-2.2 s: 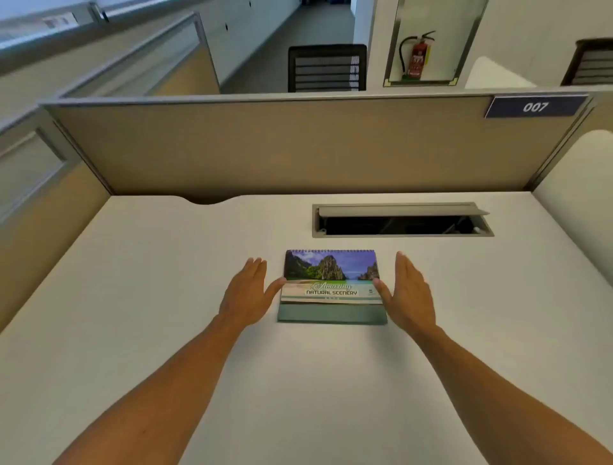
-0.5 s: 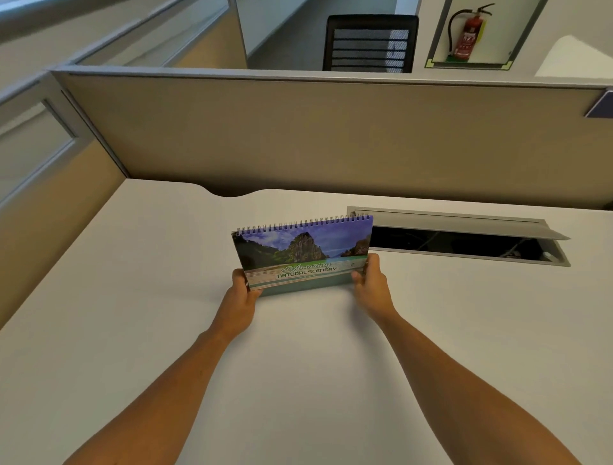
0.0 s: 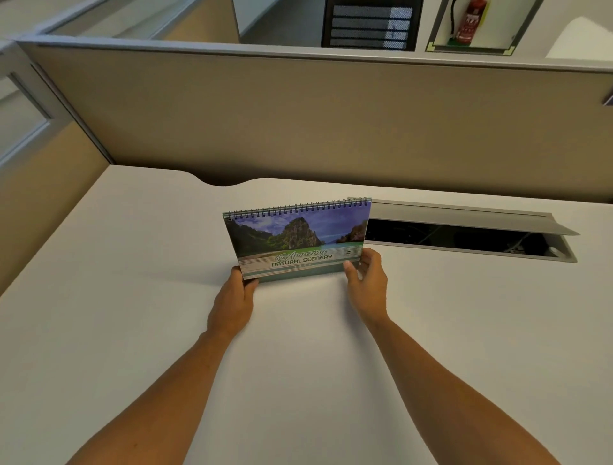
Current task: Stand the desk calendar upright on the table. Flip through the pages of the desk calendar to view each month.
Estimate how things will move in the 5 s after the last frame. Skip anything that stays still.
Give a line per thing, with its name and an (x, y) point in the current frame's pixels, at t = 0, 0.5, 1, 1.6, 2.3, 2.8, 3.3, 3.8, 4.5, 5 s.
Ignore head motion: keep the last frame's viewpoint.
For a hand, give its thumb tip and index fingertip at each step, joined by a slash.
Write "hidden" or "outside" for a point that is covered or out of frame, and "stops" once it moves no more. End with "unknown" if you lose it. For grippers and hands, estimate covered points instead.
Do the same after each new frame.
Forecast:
left hand: (254, 280)/(249, 274) (253, 279)/(249, 273) (249, 294)/(237, 279) (255, 281)/(251, 270) (255, 280)/(251, 268) (254, 281)/(250, 269) (255, 280)/(251, 267) (255, 280)/(250, 267) (250, 285)/(250, 271) (249, 292)/(239, 273)
right hand: (347, 263)/(356, 251) (357, 268)/(358, 269) (390, 250)/(374, 261) (362, 226)/(385, 207) (352, 271)/(367, 254) (350, 272)/(348, 271) (381, 195)/(362, 178) (352, 243)/(381, 220) (363, 266)/(369, 263) (394, 242)/(376, 249)

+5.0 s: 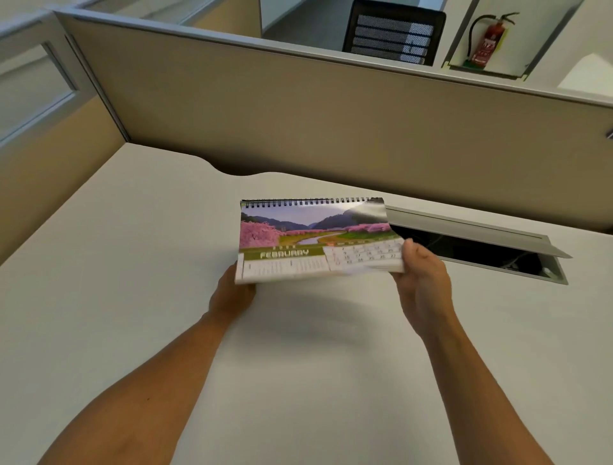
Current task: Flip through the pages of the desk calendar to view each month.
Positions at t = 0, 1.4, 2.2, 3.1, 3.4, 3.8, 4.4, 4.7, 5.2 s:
left hand: (253, 279)/(245, 260) (256, 273)/(256, 258) (259, 270)/(256, 257) (260, 268)/(256, 257) (259, 268)/(256, 257) (266, 279)/(260, 262) (255, 280)/(250, 266) (260, 268)/(258, 257) (260, 268)/(256, 258)
right hand: (401, 242)/(384, 247) (368, 260)/(376, 250) (429, 178)/(369, 177) (354, 247)/(371, 229) (360, 254)/(370, 249) (376, 253)/(375, 257) (400, 201)/(391, 219) (394, 175)/(367, 174) (364, 231)/(387, 212)

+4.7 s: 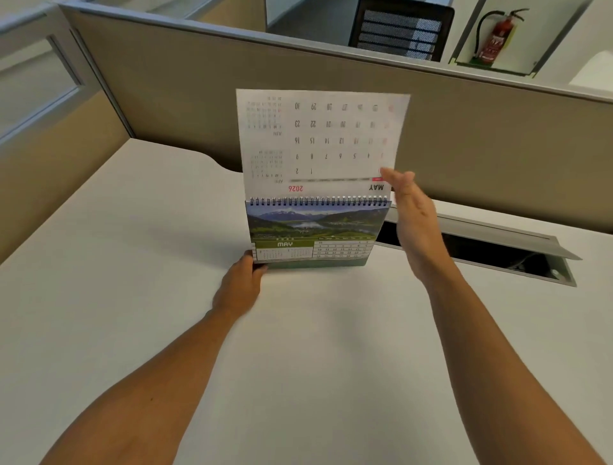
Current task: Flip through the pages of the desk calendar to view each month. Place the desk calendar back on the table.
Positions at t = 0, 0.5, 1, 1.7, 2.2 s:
left hand: (264, 266)/(262, 255) (264, 266)/(260, 256) (262, 267)/(259, 256) (261, 277)/(252, 264) (264, 266)/(259, 261)
right hand: (403, 173)/(374, 172) (370, 230)/(394, 211) (369, 249)/(382, 239) (401, 231)/(380, 238) (363, 206)/(358, 188)

